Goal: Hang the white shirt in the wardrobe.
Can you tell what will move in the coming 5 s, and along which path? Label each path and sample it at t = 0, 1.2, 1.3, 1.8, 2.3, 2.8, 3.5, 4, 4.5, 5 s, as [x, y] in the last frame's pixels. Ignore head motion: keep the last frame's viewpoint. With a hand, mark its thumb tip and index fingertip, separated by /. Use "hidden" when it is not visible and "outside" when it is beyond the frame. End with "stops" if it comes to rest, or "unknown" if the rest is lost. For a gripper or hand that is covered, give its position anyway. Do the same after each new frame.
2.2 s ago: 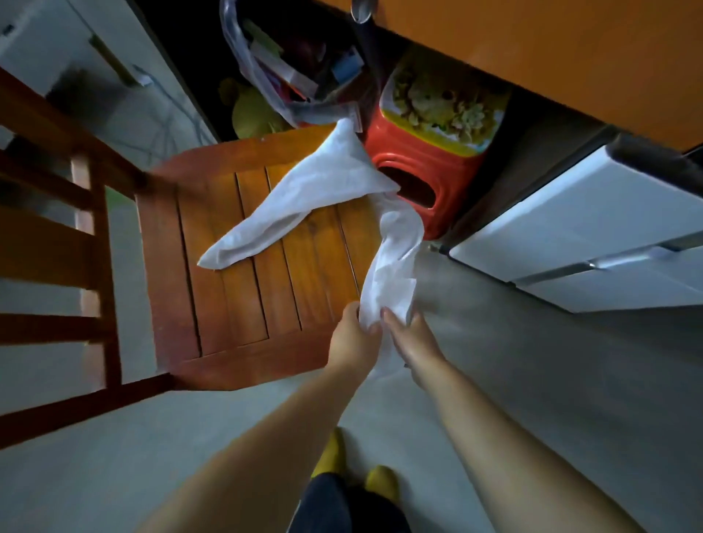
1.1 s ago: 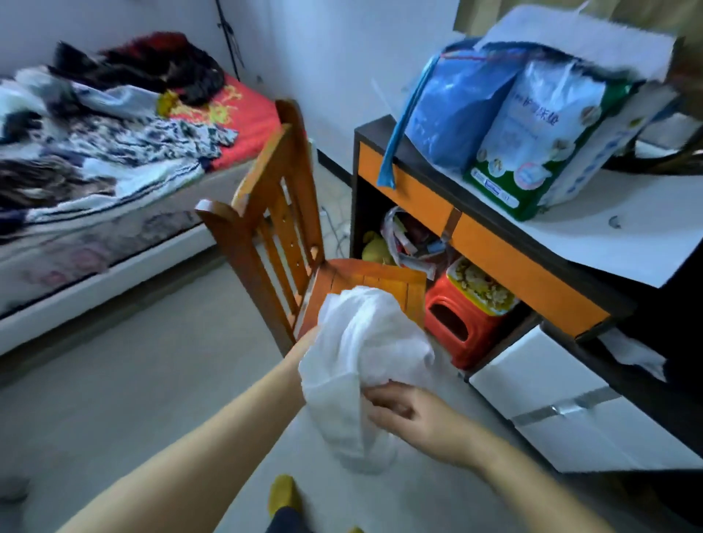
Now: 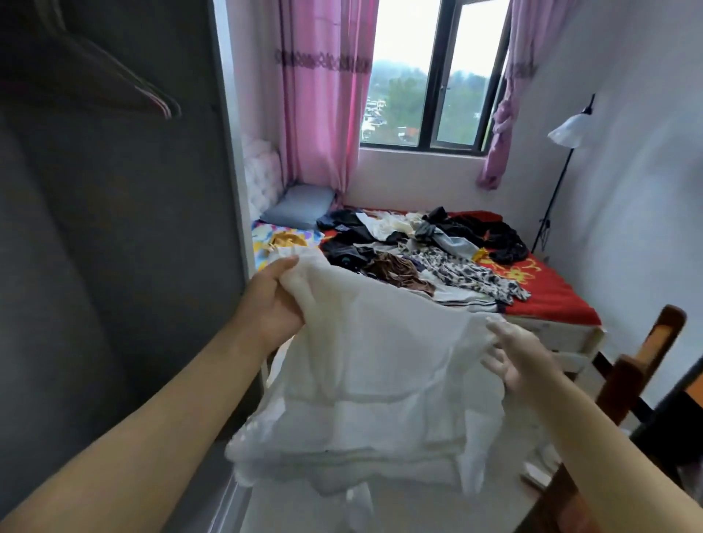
white shirt: [373, 379] [333, 374] [336, 376] [381, 371] [388, 356] [319, 309] [184, 270] [129, 242] [95, 241] [93, 250]
pink wire hanger: [99, 71] [99, 71] [99, 71] [99, 71] [99, 71] [99, 71] [99, 71] [90, 78] [76, 77] [72, 68]
left hand: [307, 263]/[324, 260] [321, 247]/[327, 263] [356, 258]/[352, 279] [416, 297]/[385, 288] [358, 229]/[356, 241] [308, 193]/[295, 220] [99, 193]/[109, 199] [76, 162]/[87, 168] [37, 165]/[40, 167] [39, 177]/[46, 181]
right hand: [480, 317]/[478, 315] [345, 315]/[338, 297] [337, 326]/[342, 322] [418, 251]/[395, 264] [411, 255]/[402, 241] [328, 232]/[337, 240] [219, 209]/[212, 212] [109, 82]/[97, 55] [118, 79]/[105, 49] [107, 62]/[105, 56]

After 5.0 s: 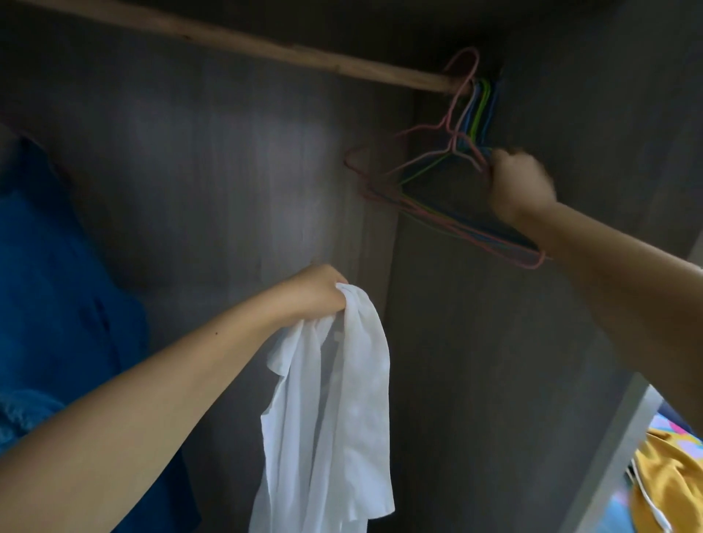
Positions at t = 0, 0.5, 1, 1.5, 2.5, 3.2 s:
white shirt: [330, 418] [290, 477] [293, 476] [327, 478] [360, 515] [330, 482]
pink wire hanger: [445, 181] [438, 414] [423, 498] [413, 476] [395, 424] [368, 388]
left hand: [343, 299]/[338, 310] [304, 362]/[296, 356] [366, 372]/[352, 385] [376, 358]/[368, 361] [331, 364]/[327, 378] [297, 334]/[304, 332]
right hand: [493, 173]/[497, 165] [438, 342]/[420, 353] [401, 426]/[380, 444] [414, 412]/[377, 392] [527, 446]/[516, 442] [489, 425]/[479, 422]

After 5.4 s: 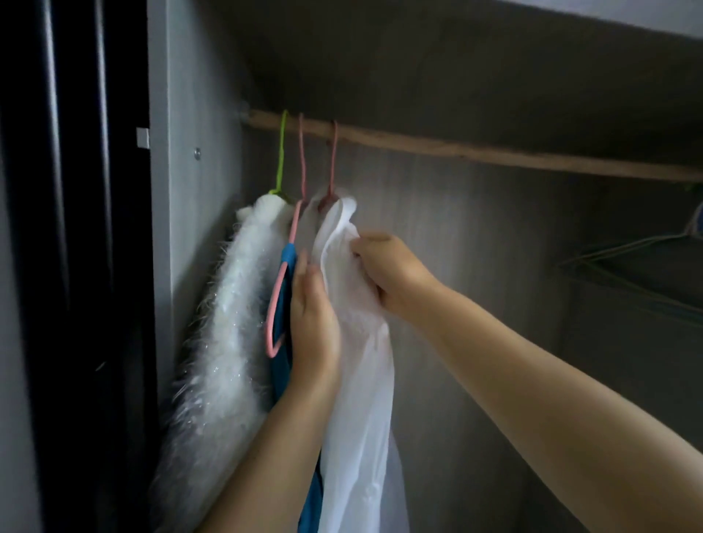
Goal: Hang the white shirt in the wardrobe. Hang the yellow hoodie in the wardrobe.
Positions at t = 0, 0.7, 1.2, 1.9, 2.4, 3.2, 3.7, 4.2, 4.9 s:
white shirt: [357, 385] [273, 459] stops
left hand: [308, 257]/[300, 241] [621, 491]/[616, 446] outside unknown
right hand: [353, 250]/[331, 252] [701, 512]/[702, 468] unknown

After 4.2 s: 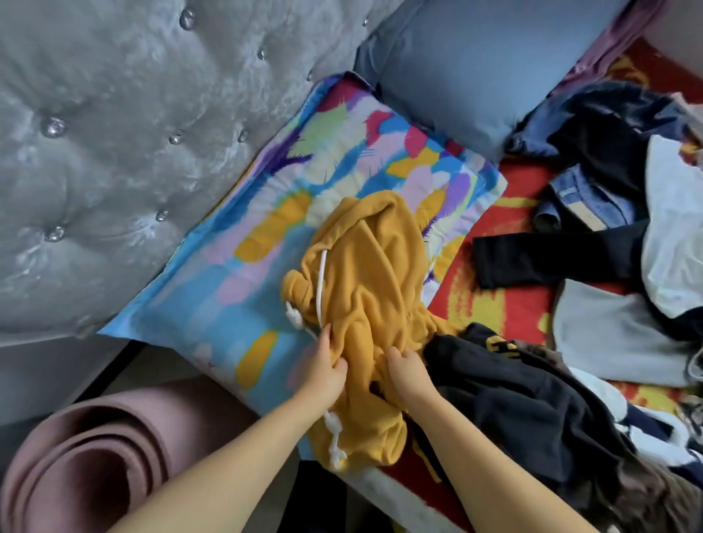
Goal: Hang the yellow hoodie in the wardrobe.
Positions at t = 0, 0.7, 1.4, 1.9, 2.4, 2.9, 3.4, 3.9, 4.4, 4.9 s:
yellow hoodie: [365, 313] [439, 515] outside outside hidden hidden hidden hidden hidden hidden
left hand: [339, 351]/[327, 318] outside unknown
right hand: [391, 346]/[390, 346] outside unknown

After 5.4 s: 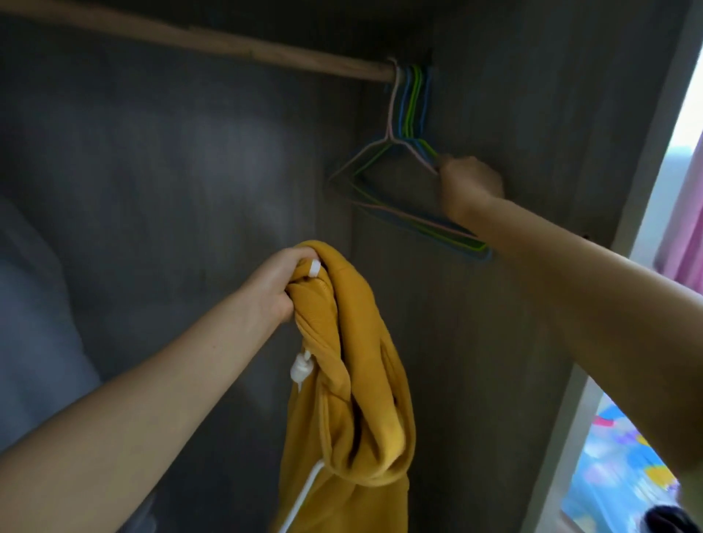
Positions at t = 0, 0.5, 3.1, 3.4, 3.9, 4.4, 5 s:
yellow hoodie: [349, 390] [290, 486] outside outside outside outside outside
pale pink wire hanger: [401, 181] [373, 334] outside outside outside outside [241, 398]
left hand: [320, 266]/[321, 268] [288, 350]/[287, 354] [209, 464]/[223, 447] [222, 473]/[242, 446] [215, 424]/[227, 392] [210, 434]/[220, 404] [259, 432]/[276, 423]
right hand: [455, 178]/[447, 168] [399, 313]/[392, 319] outside outside outside outside [251, 381]/[235, 386]

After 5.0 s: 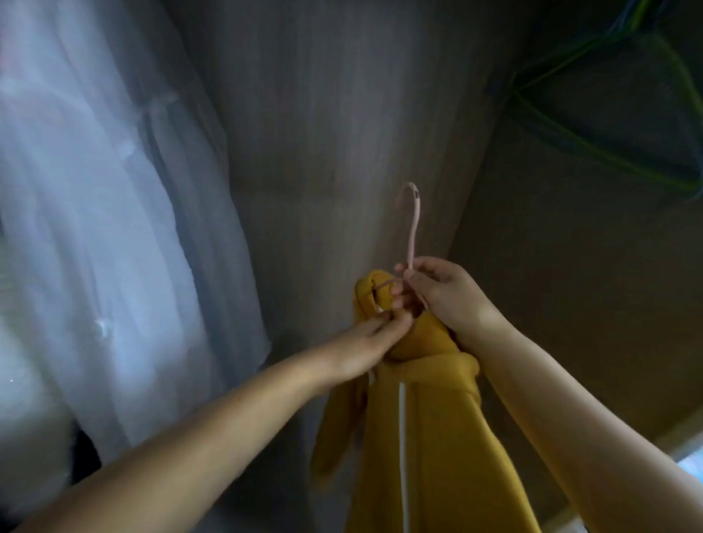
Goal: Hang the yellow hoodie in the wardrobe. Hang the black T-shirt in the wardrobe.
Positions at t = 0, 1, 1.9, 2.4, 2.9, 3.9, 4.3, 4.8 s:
yellow hoodie: [423, 418] [167, 194] [154, 203] [127, 257] hidden hidden hidden hidden
pale pink wire hanger: [410, 280] outside outside outside hidden hidden hidden hidden
left hand: [419, 312]/[415, 312] outside outside outside [665, 359]/[688, 335] outside outside outside
right hand: [406, 270]/[391, 271] outside unknown

